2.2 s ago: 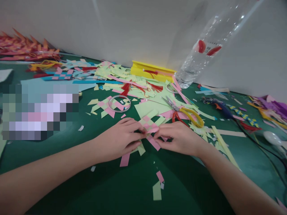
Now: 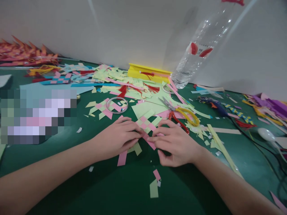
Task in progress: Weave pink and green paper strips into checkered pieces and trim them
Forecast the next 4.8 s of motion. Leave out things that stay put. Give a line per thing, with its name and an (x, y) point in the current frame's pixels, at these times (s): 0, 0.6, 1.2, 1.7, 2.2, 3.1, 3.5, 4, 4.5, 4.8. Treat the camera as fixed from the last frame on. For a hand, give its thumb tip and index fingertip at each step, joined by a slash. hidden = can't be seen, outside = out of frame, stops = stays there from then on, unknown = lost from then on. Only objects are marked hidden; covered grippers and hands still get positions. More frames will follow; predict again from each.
pink and green woven paper piece: (141, 130) (140, 129) (143, 129) (143, 130) (139, 136) stops
thin white tape roll: (117, 106) (117, 106) (117, 106) (117, 106) (117, 106) (117, 106) (117, 106) (117, 105) (134, 113) (135, 117)
left hand: (138, 138)/(143, 140) (138, 139)/(144, 138) (139, 140)/(146, 138) (139, 153)/(149, 141) (135, 134)/(140, 130) (134, 141)/(145, 129) (131, 129)/(138, 123) (118, 114)/(119, 112) (133, 124)/(131, 126) (135, 127)/(135, 126)
right hand: (157, 148)/(155, 151) (156, 156)/(167, 160) (161, 139)/(169, 146) (162, 136)/(170, 144) (163, 132)/(169, 140) (164, 127)/(172, 138) (164, 127)/(171, 137) (163, 127)/(170, 138) (154, 141)/(143, 132) (149, 145)/(139, 124)

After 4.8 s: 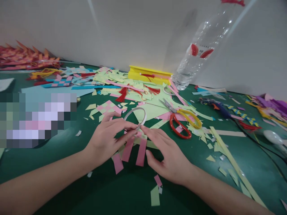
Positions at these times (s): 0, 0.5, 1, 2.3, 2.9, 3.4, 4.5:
thin white tape roll: (135, 120) (134, 117) (135, 122) (136, 136) (136, 136) (135, 138) (119, 108)
left hand: (135, 131)/(135, 130) (134, 131)/(138, 127) (137, 135)/(139, 133) (138, 147)/(142, 149) (141, 147)/(141, 150) (139, 147)/(140, 154) (125, 116)/(124, 117)
right hand: (150, 149)/(139, 127) (147, 153)/(139, 127) (152, 148)/(142, 137) (150, 146)/(151, 153) (147, 146)/(147, 150) (147, 148)/(147, 156) (160, 156)/(150, 158)

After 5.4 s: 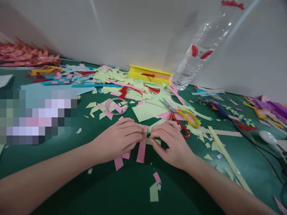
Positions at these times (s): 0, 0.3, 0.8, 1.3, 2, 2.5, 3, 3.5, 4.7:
left hand: (138, 139)/(145, 138) (137, 138)/(147, 133) (136, 138)/(145, 132) (136, 139)/(144, 134) (142, 137)/(146, 139) stops
right hand: (153, 137)/(151, 140) (151, 140)/(151, 144) (154, 140)/(153, 142) (153, 145)/(152, 148) (153, 141)/(149, 144) (146, 143)/(146, 145) (146, 142)/(145, 145) (146, 142)/(145, 145) (145, 144)/(152, 153)

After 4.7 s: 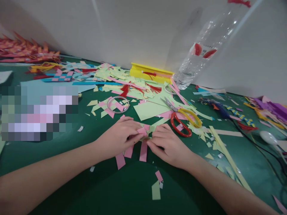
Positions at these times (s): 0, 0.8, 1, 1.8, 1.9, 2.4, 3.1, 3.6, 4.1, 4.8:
left hand: (144, 135)/(144, 139) (144, 152)/(147, 138) (144, 153)/(146, 138) (143, 151)/(148, 134) (143, 151)/(148, 134) (143, 152)/(148, 133) (144, 154)/(146, 137) (144, 154)/(146, 139) (144, 152)/(148, 136) (143, 151)/(150, 133)
right hand: (148, 143)/(154, 151) (147, 140)/(146, 146) (146, 141)/(144, 145) (151, 139)/(147, 144) (151, 140)/(148, 145) (149, 139)/(148, 145) (150, 142)/(146, 143) stops

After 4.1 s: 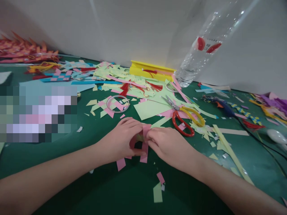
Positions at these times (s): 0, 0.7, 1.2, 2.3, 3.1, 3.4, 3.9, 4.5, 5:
left hand: (145, 153)/(149, 136) (144, 152)/(151, 133) (144, 152)/(151, 129) (144, 153)/(151, 129) (145, 155)/(151, 129) (145, 156)/(152, 130) (145, 153)/(151, 130) (145, 155)/(150, 133) (145, 152)/(151, 130)

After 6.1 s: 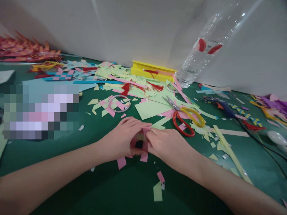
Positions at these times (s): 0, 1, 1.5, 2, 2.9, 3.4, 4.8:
left hand: (145, 154)/(151, 129) (145, 153)/(147, 136) (142, 158)/(153, 134) (142, 142)/(148, 139) (141, 145)/(143, 147) (141, 143)/(140, 148) (142, 146)/(142, 147)
right hand: (148, 143)/(149, 140) (158, 133)/(158, 136) (168, 112)/(164, 109) (161, 116)/(160, 117) (153, 132)/(148, 129) (152, 133)/(148, 130) (150, 137)/(150, 138)

